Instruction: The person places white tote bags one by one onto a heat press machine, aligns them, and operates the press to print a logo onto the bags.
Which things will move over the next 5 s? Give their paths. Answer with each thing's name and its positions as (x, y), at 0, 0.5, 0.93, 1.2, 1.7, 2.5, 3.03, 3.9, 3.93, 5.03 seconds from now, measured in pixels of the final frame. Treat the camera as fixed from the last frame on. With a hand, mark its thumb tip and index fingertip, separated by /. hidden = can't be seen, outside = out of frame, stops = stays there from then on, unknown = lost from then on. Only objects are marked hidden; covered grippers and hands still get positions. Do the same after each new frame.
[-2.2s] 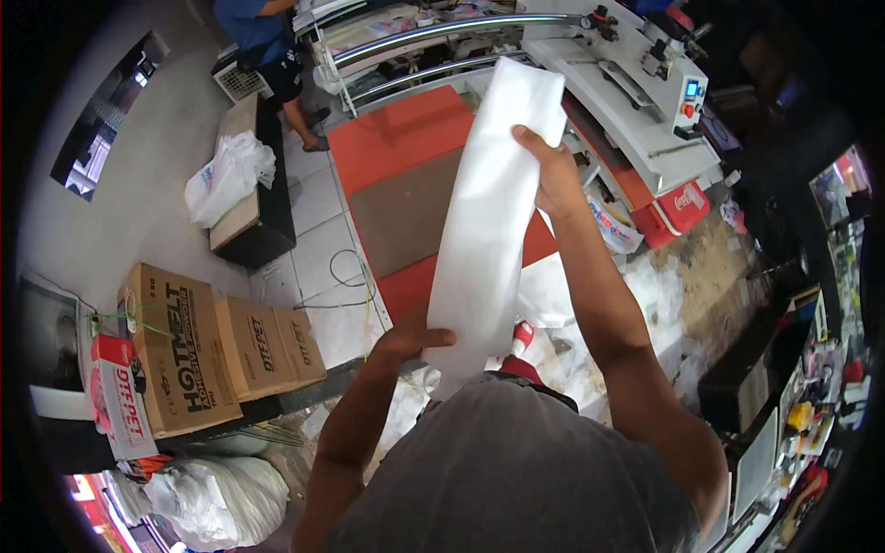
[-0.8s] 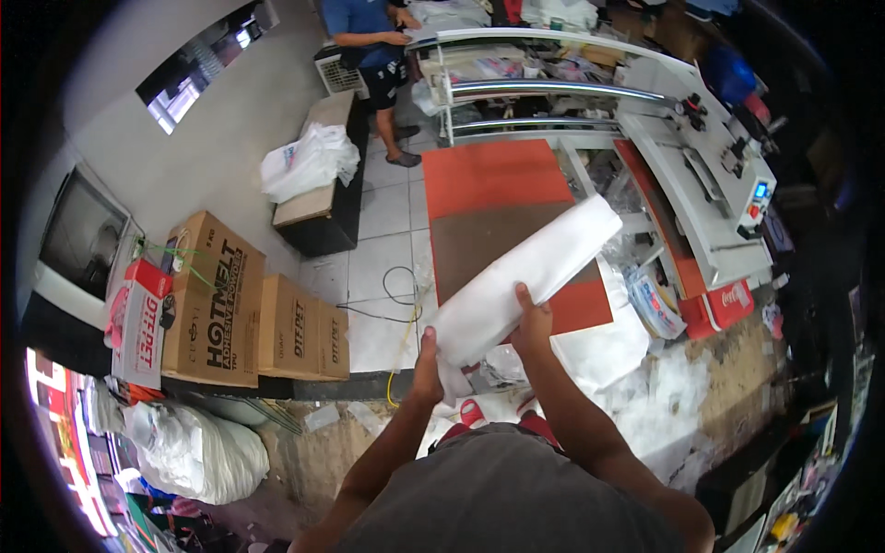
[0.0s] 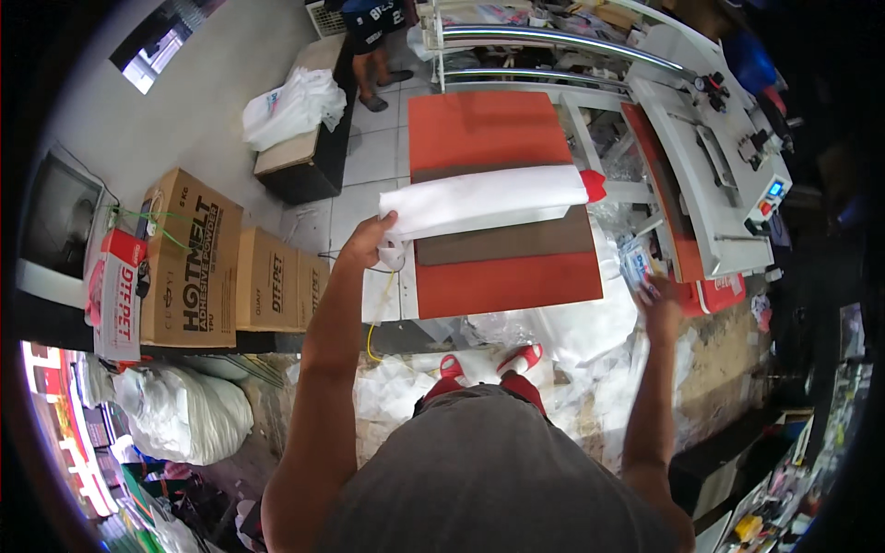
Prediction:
white tote bag: (484, 200) (467, 205) (472, 206) (478, 202) (479, 199) (428, 203) (422, 198) (376, 198) (376, 198) hidden
white sliding heat press head with control panel: (716, 166) (716, 166) (713, 165) (700, 160) (619, 148) (506, 154) (495, 158) (506, 161) stops
left hand: (394, 213)/(400, 216) (384, 212)/(387, 214) (388, 216)/(392, 218) (393, 212)/(396, 215) (397, 207)/(404, 212) (399, 207)/(409, 210) (402, 202)/(413, 207) (348, 354)/(346, 356) (362, 362)/(359, 366) (726, 256)/(722, 251)
right hand: (656, 285)/(652, 272) (735, 245)/(755, 234) (744, 235)/(750, 225) (734, 231)/(738, 224) (649, 220)/(664, 231) (515, 225)/(538, 234) (502, 226)/(526, 233) (589, 475)/(593, 476) (589, 488)/(593, 491) (610, 527)/(606, 527)

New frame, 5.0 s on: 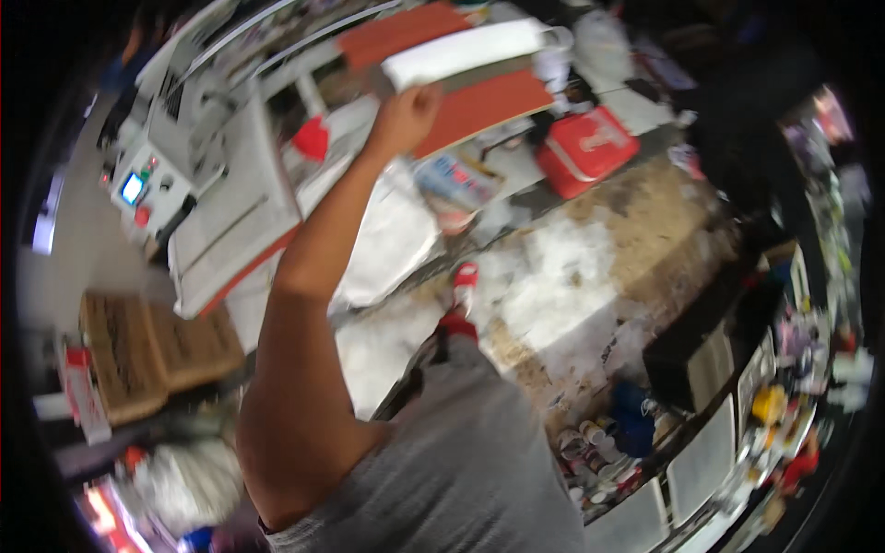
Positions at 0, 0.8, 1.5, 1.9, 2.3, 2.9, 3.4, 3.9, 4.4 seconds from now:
white tote bag: (463, 53) (463, 53) (466, 51) (480, 85) (482, 86) (483, 87) (604, 109) (615, 195) (537, 214)
left hand: (430, 99)/(428, 97) (366, 59)/(366, 50) (473, 192)/(474, 187) (514, 172)/(507, 171) (486, 154)/(491, 159) (470, 233)/(468, 226) (495, 274)/(490, 277) (592, 220)/(563, 191) (511, 260)/(502, 244)
right hand: (556, 463)/(553, 464) (649, 308)/(646, 312) (471, 48)/(464, 28) (483, 73)/(478, 58) (523, 110)/(531, 120) (554, 91)/(556, 88) (661, 93)/(656, 89) (608, 144)/(612, 134) (594, 199)/(587, 200)

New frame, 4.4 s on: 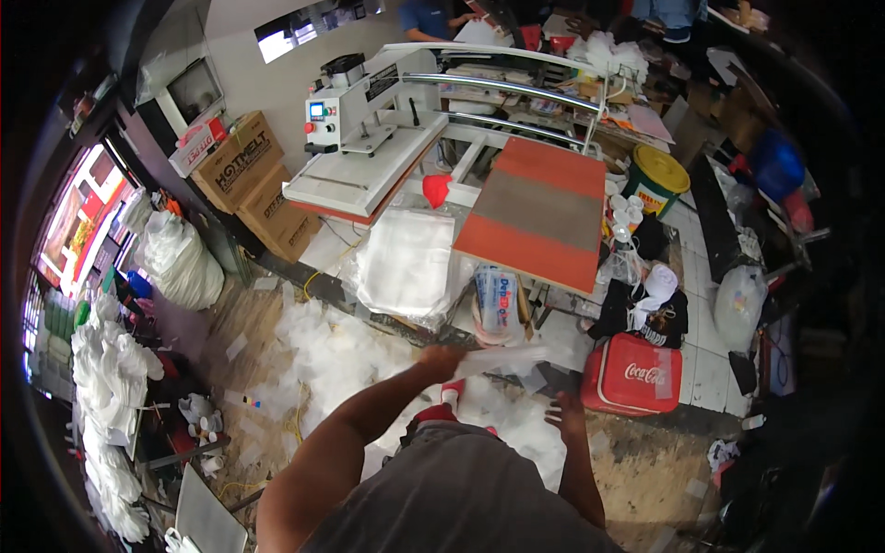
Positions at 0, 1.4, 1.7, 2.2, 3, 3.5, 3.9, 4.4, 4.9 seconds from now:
white tote bag: (501, 361) (396, 322) (391, 301) (406, 267) stops
left hand: (452, 369)/(461, 355) (354, 332)/(355, 325) (359, 324)/(360, 325) (365, 284)/(361, 284) (377, 253)/(374, 259) (121, 319)/(125, 309) (234, 461)/(235, 433) (308, 294)/(306, 293) (297, 187)/(296, 173)
right hand: (561, 396)/(560, 396) (426, 286)/(427, 274) (445, 302)/(452, 293) (442, 278)/(452, 273) (520, 415)/(520, 425) (506, 437)/(506, 440) (498, 488)/(498, 494) (466, 383)/(470, 386) (452, 408)/(456, 416)

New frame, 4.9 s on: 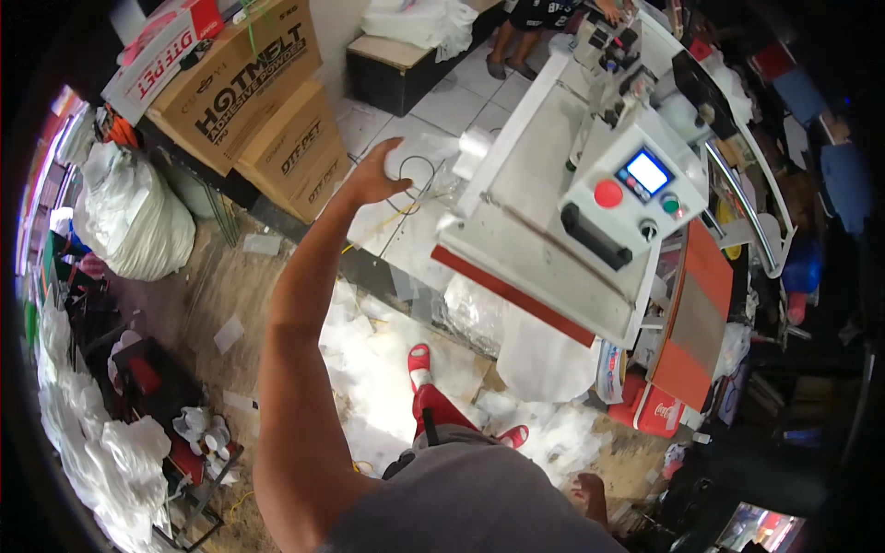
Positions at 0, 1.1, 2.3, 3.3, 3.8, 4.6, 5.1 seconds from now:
white tote bag: (473, 149) (318, 350) (458, 550) (499, 467) (499, 491) (523, 390) (541, 353)
left hand: (404, 181)/(401, 148) (333, 354)/(328, 343) outside/(415, 537) (511, 503)/(523, 487) (476, 507)/(460, 495) (501, 427)/(485, 416) (512, 389)/(492, 380)
right hand: (578, 475)/(576, 478) (556, 400)/(554, 400) outside/(541, 548) (509, 487)/(496, 476) (540, 416)/(523, 412) (554, 364)/(546, 351) (572, 348)/(580, 338)

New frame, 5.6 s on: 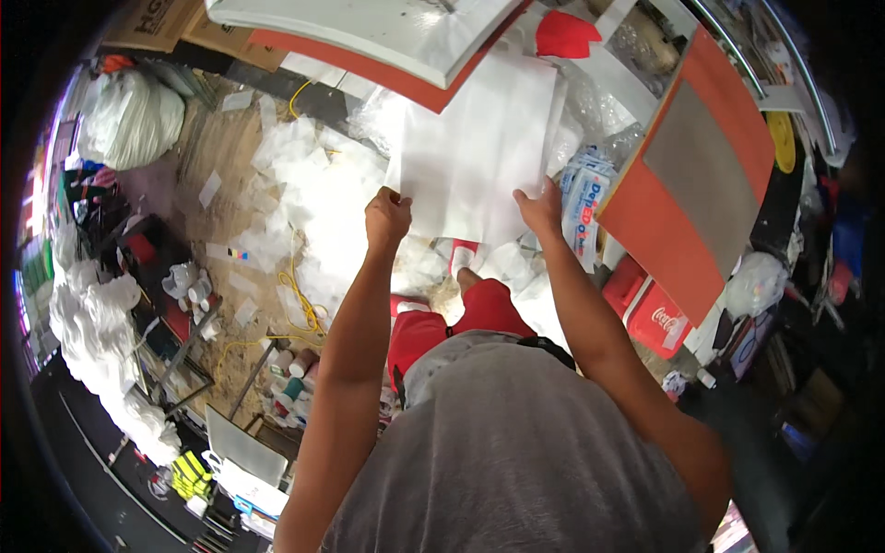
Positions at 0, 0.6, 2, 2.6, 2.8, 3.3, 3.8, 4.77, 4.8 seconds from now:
white tote bag: (473, 149) (458, 199) (647, 374) (704, 181) (703, 191) (715, 213) (762, 288) (861, 279) (863, 298)
left hand: (409, 201)/(396, 202) (392, 256)/(383, 245) (702, 296)/(682, 280) (641, 163)/(649, 147) (628, 178)/(637, 155) (663, 191)/(657, 169) (696, 262)/(679, 207) unknown
right hand: (515, 192)/(546, 178) (537, 230)/(515, 239) (749, 364)/(748, 350) (713, 244)/(720, 234) (700, 263)/(715, 256) (713, 267)/(731, 265) (816, 318)/(820, 305) unknown

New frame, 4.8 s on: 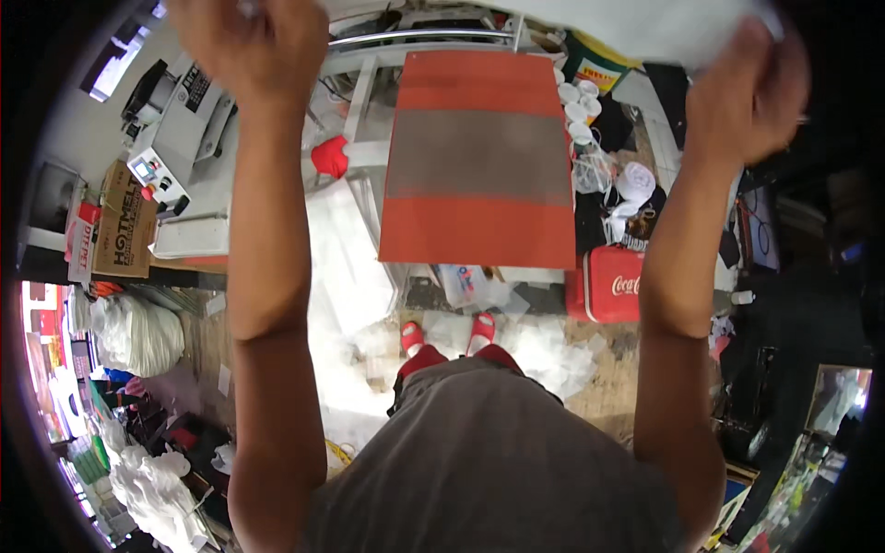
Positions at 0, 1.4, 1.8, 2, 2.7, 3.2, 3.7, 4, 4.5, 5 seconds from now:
white tote bag: (622, 25) (481, 168) stops
left hand: outside (410, 220)/(406, 205) (357, 303)/(356, 297) (366, 376)/(368, 372) (169, 190)/(153, 184) (175, 163)/(168, 166) (168, 167)/(172, 171) (167, 168)/(172, 174) (159, 191)/(159, 186) (310, 407)/(309, 407)
right hand: (689, 35)/(688, 25) (551, 213)/(555, 204) (576, 283)/(577, 284) (528, 305)/(530, 306) (554, 319)/(554, 324) (551, 348)/(551, 351) (529, 334)/(528, 336) (530, 347)/(530, 349) (528, 349)/(529, 346) (485, 300)/(499, 304)

